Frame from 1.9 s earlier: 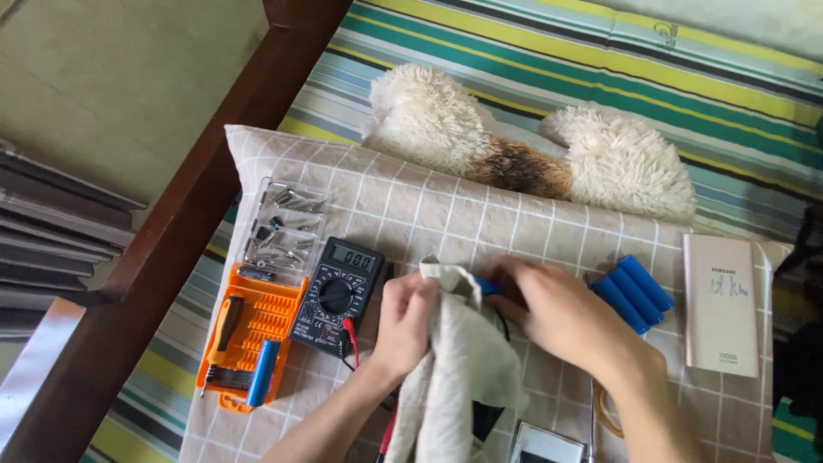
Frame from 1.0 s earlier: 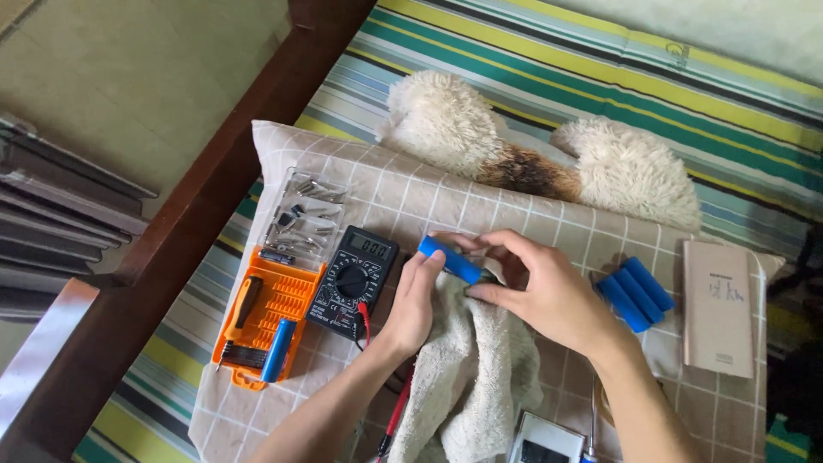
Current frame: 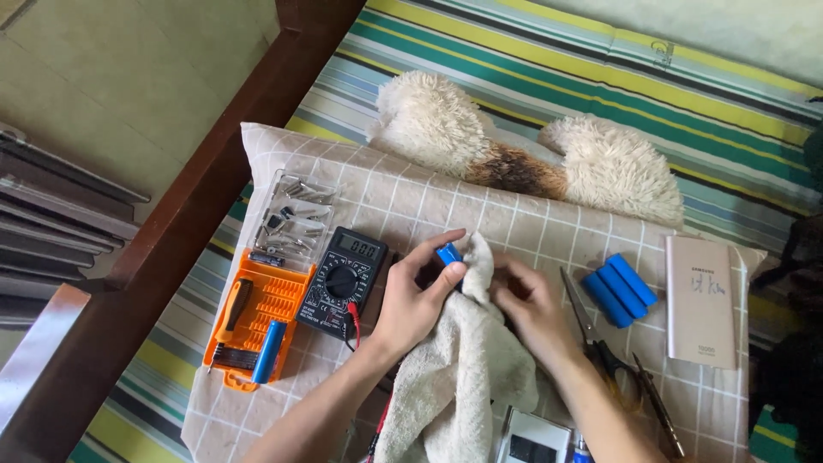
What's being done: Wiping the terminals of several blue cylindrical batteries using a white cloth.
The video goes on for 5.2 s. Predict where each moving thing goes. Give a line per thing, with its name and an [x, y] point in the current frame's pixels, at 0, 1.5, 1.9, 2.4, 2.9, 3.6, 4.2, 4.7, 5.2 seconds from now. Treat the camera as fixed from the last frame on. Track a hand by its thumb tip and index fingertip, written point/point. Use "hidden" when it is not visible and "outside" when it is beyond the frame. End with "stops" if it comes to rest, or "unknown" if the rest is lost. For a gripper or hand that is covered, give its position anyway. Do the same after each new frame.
blue cylindrical battery: [453, 260] [470, 262] [466, 264] [464, 264] hidden hidden hidden hidden hidden
left hand: [470, 259]/[466, 222] [465, 263]/[469, 239] [462, 264]/[470, 252] [461, 265]/[474, 241] [451, 261]/[460, 260] [444, 251]/[447, 235] [434, 244]/[447, 235] [431, 245]/[430, 258] [479, 275]/[465, 252]
right hand: [488, 288]/[480, 263] [475, 292]/[469, 241] [476, 286]/[478, 255] [480, 286]/[471, 256] [479, 285]/[468, 258] [471, 282]/[472, 255] [488, 278]/[475, 261] [503, 278]/[484, 274] [490, 270]/[473, 261]

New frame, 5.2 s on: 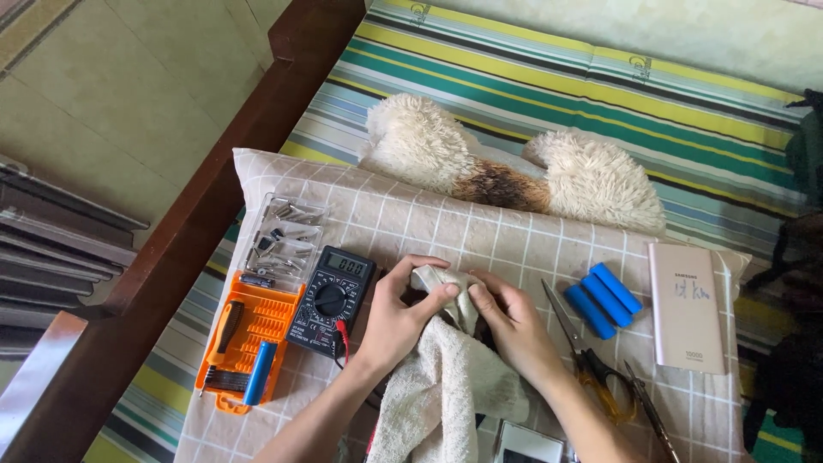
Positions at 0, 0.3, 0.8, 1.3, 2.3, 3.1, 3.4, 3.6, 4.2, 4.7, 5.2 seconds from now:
blue cylindrical battery: hidden hidden hidden hidden hidden [426, 274] hidden hidden hidden [443, 292] [434, 281]
left hand: [461, 288]/[447, 266] [444, 278]/[445, 271] [420, 268]/[436, 272] [432, 268]/[441, 273] [420, 266]/[446, 252] [441, 276]/[443, 286] [419, 266]/[443, 279] [420, 267]/[454, 263] [426, 277]/[429, 299] [461, 307]/[462, 274] [460, 293]/[464, 278]
right hand: [472, 283]/[457, 275] [473, 286]/[454, 279] [469, 303]/[461, 274] [476, 291]/[463, 269] [475, 287]/[450, 280] [474, 297]/[460, 268] [473, 293]/[453, 276] [473, 297]/[446, 287] [484, 295]/[450, 293] [486, 279]/[457, 274] [481, 283]/[456, 275]

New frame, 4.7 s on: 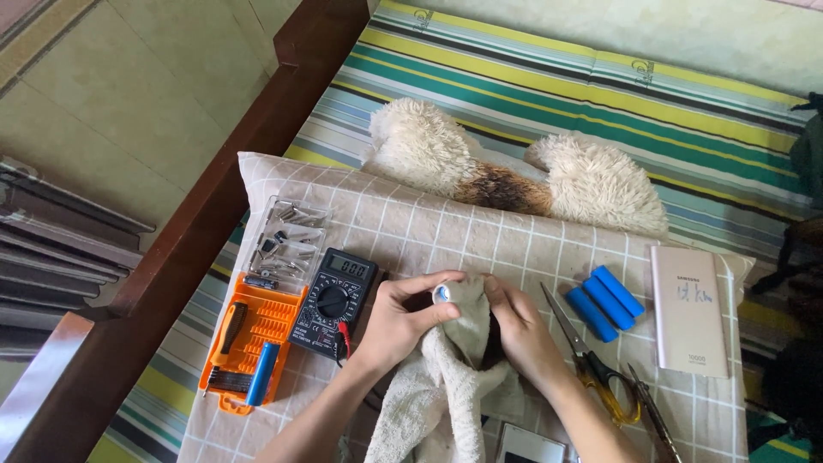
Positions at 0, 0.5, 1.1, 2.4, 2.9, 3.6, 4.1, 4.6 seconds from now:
blue cylindrical battery: [444, 295] [436, 283] [439, 277] [430, 272] [426, 268] [433, 274] hidden hidden
left hand: [462, 310]/[463, 276] [461, 295]/[465, 281] [457, 290]/[458, 295] [448, 282]/[451, 262] [428, 272]/[449, 275] [453, 286]/[443, 266] [444, 282]/[453, 265] [444, 280]/[459, 276]
right hand: [487, 282]/[459, 277] [482, 286]/[457, 278] [479, 290]/[462, 274] [461, 309]/[450, 285] [462, 301]/[455, 276] [472, 295]/[462, 269] [478, 295]/[474, 269] [473, 295]/[460, 272]

